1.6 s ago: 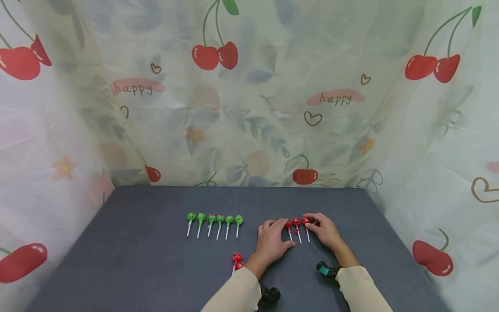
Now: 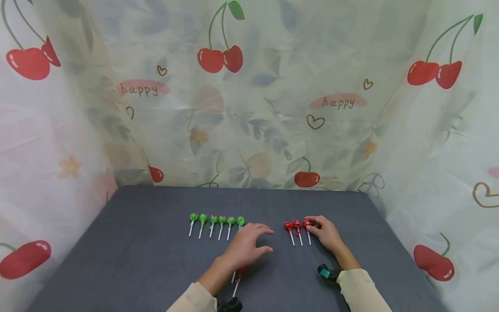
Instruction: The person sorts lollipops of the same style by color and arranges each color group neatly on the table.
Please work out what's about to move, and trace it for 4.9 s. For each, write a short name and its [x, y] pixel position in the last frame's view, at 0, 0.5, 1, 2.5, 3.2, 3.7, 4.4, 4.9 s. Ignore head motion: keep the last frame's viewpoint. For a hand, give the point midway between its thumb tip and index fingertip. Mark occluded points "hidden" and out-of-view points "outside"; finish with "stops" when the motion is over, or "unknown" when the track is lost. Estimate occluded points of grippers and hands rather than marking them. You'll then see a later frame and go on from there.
red lollipop: [240, 273] [240, 273] [241, 271] [261, 234] [276, 229] [281, 230] stops
left hand: [272, 238] [255, 251] [248, 263] [266, 228] [277, 221] [280, 222] [280, 220] [282, 225]

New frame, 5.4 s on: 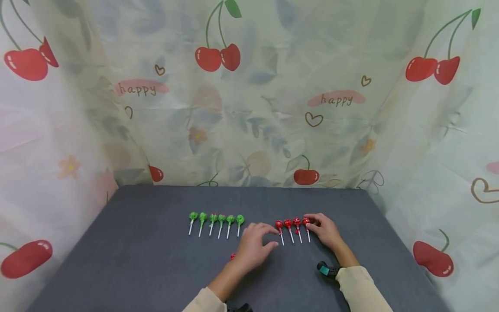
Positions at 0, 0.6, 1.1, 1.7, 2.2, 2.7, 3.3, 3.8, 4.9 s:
red lollipop: [233, 257] [233, 259] [233, 262] [234, 262] [236, 261] [250, 247] [267, 231] [270, 229] [272, 229]
left hand: [277, 235] [256, 249] [243, 255] [237, 254] [241, 254] [254, 239] [268, 224] [270, 221] [273, 220]

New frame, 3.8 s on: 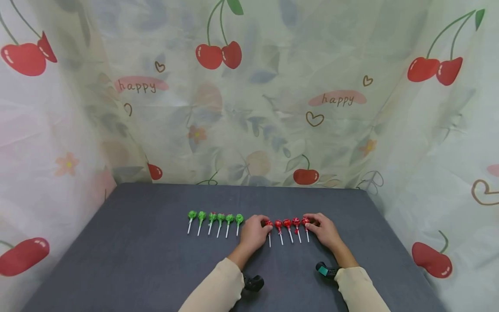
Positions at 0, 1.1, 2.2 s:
left hand: [270, 221] [272, 220] [260, 208]
right hand: [303, 218] [303, 218] [313, 218]

